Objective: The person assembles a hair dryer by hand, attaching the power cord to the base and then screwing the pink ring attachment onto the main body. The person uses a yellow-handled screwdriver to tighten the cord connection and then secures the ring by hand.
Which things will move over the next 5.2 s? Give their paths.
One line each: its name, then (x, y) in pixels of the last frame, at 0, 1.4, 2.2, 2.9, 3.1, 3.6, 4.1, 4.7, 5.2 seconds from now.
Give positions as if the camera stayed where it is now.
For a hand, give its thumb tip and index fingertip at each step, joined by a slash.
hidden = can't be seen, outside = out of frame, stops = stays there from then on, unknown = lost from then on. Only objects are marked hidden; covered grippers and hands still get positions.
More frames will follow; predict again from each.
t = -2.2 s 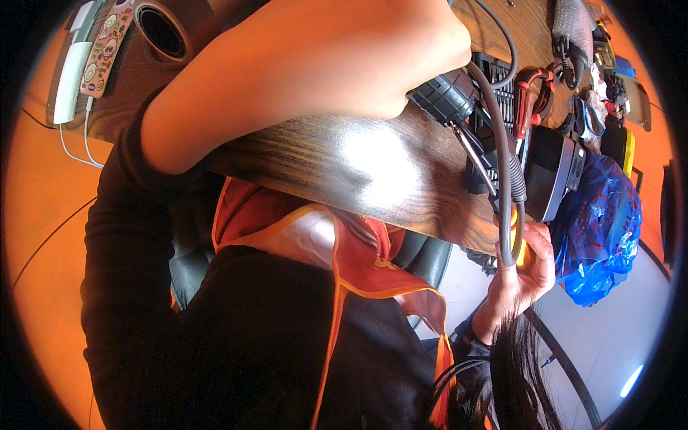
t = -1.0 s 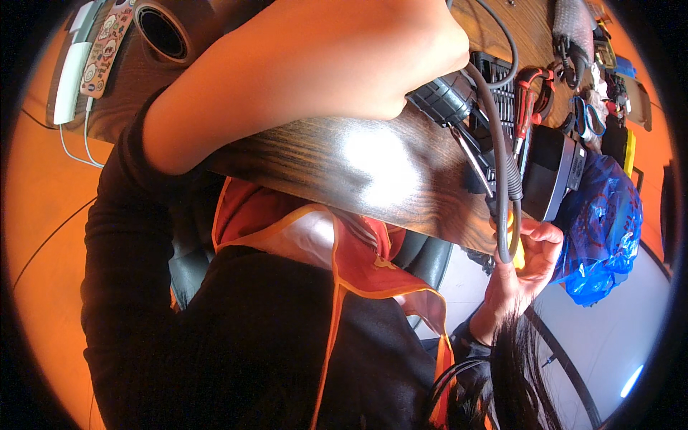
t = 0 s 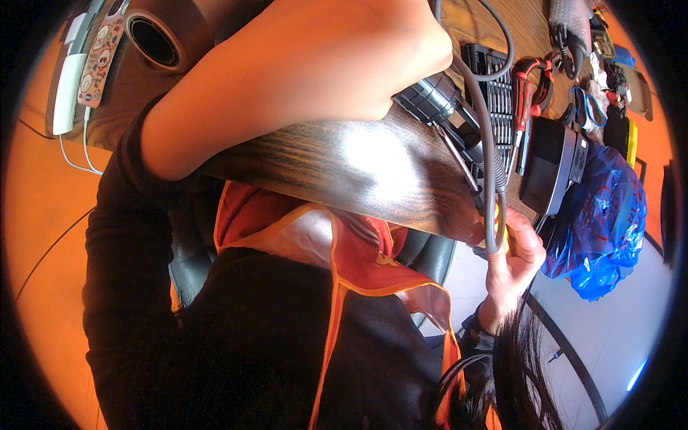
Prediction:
hair dryer with exposed black handle and gray cord: (424, 97) (426, 107) (428, 105) (427, 88) (443, 49) outside (530, 10) (548, 34) (570, 20)
yellow-handled screwdriver: (482, 201) (484, 198) (475, 204) (462, 249) (469, 257) (588, 269) (614, 299) (596, 315) hidden
left hand: (395, 71)/(399, 63) (405, 80)/(410, 68) (412, 110)/(425, 72) (397, 105)/(433, 55) (454, 88)/(464, 26) (606, 42)/outside (505, 19)/outside (532, 76)/outside unknown
right hand: (477, 238)/(488, 203) (477, 230)/(506, 217) (475, 243)/(501, 224) (490, 278)/(496, 257) (517, 293)/(505, 264) (574, 344)/(591, 312) (570, 407)/(610, 363) (591, 402)/(611, 330) unknown

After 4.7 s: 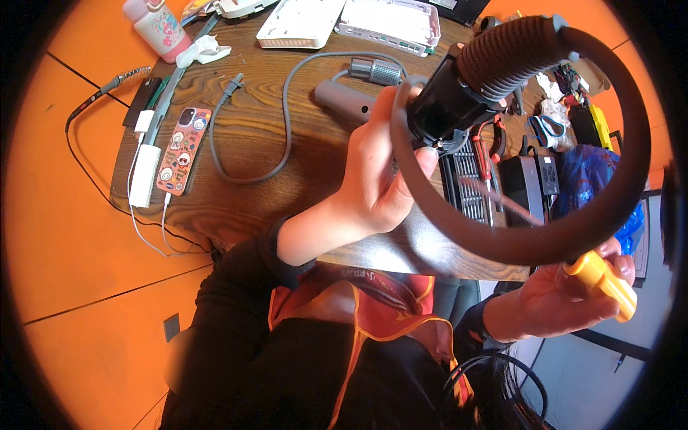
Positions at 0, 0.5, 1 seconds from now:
hair dryer with exposed black handle and gray cord: (432, 124) (432, 114) (429, 107)
yellow-handled screwdriver: (570, 258) (616, 204) (645, 195)
left hand: (423, 152)/(418, 93) (429, 145)/(414, 75) (434, 129)/(400, 51)
right hand: (610, 314)/(601, 262) (621, 278)/(642, 248) unknown

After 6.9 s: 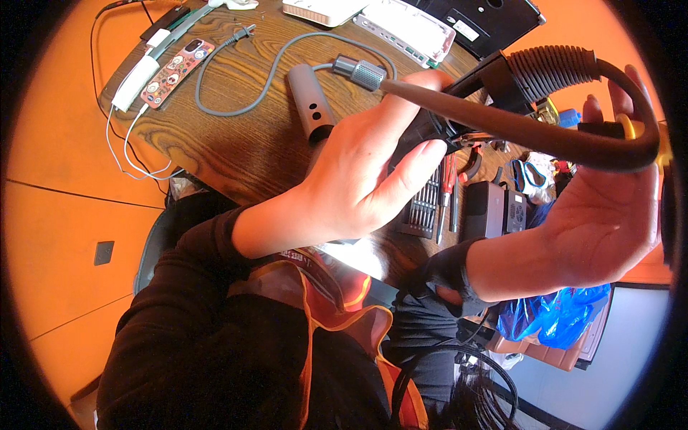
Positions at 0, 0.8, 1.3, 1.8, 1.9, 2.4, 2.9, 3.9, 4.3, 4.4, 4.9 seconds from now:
hair dryer with exposed black handle and gray cord: (423, 129) (420, 128) (416, 139) (414, 140) (411, 136) (408, 153) (405, 160) (402, 161) (404, 166) (403, 165) (400, 160)
yellow-handled screwdriver: hidden hidden (605, 136) (597, 148) (596, 139) (595, 162) (593, 172) (596, 165) (596, 164) (598, 162) (598, 157)
left hand: (435, 151)/(436, 74) (433, 147)/(434, 73) (445, 161)/(445, 98) (446, 157)/(450, 100) (445, 150)/(448, 93) (446, 167)/(447, 101) (442, 176)/(442, 104) (440, 183)/(439, 101) (443, 186)/(446, 105) (443, 184)/(446, 106) (436, 175)/(441, 102)

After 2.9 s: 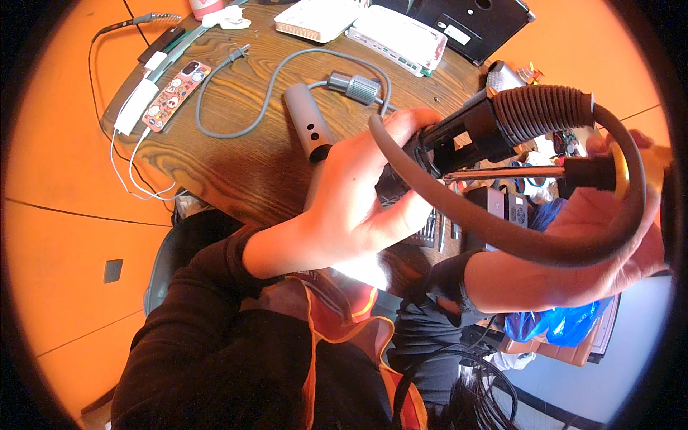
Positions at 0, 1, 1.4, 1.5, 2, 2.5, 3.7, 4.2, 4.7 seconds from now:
hair dryer with exposed black handle and gray cord: (398, 177) (395, 179) (397, 183) (396, 182) (394, 178) (392, 166) (381, 142) (381, 143) (380, 133)
yellow-handled screwdriver: (588, 173) (590, 166) (590, 165) (591, 163) (592, 158) (580, 164) (575, 190) (525, 142) (505, 111)
left hand: (435, 191)/(432, 119) (433, 198)/(428, 117) (436, 201)/(435, 121) (436, 198)/(435, 122) (429, 190)/(430, 117) (427, 179)/(424, 107) (388, 165)/(392, 103) (391, 171)/(395, 106) (384, 162)/(394, 104)
right hand: (644, 209)/(649, 158) (642, 179)/(652, 140) stops

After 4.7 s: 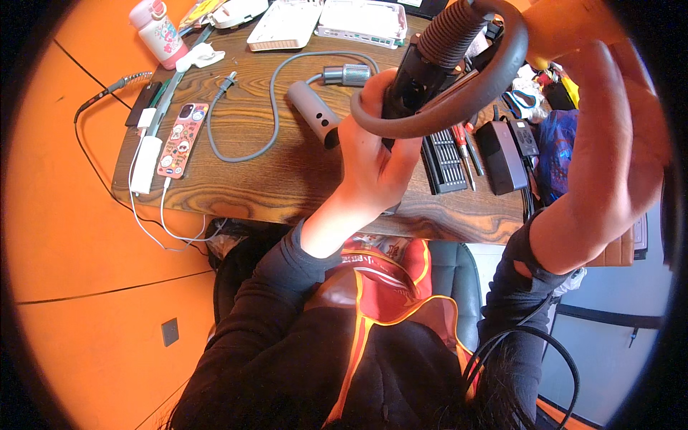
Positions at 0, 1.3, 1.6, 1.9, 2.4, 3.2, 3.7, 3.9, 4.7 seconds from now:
yellow-handled screwdriver: (492, 56) (522, 59) (508, 71) (511, 74) (510, 71) (507, 78) (500, 75) (502, 69) (531, 70)
left hand: (414, 124)/(403, 77) (411, 120)/(395, 71) (421, 125)/(410, 80) (430, 131)/(405, 74) (436, 138)/(406, 75) (435, 130)/(404, 76) stops
right hand: (600, 84)/(602, 44) (605, 84)/(611, 39) (593, 77)/(599, 27) (572, 66)/(573, 11) (574, 61)/(575, 10) (572, 64)/(565, 12) (586, 72)/(582, 38) (570, 73)/(568, 37) (576, 80)/(577, 31)

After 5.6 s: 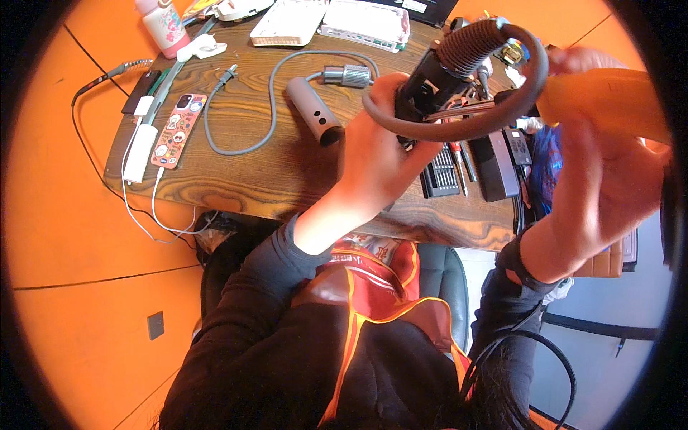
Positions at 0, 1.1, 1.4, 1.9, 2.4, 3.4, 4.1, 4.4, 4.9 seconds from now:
hair dryer with exposed black handle and gray cord: (414, 105) (417, 109) (411, 100) (426, 105) (428, 92) (428, 99) stops
yellow-handled screwdriver: (527, 103) (521, 92) (508, 75) (520, 94) (536, 89) (528, 85) (532, 102) (555, 96) (545, 99)
left hand: (435, 134)/(409, 79) (440, 136)/(412, 77) (431, 130)/(407, 78) (440, 128)/(419, 87) (440, 117)/(421, 76) (440, 112)/(422, 82) (439, 112)/(417, 78) (440, 113)/(419, 76) (445, 114)/(420, 73)
right hand: (571, 101)/(578, 53) (581, 87)/(591, 50) unknown

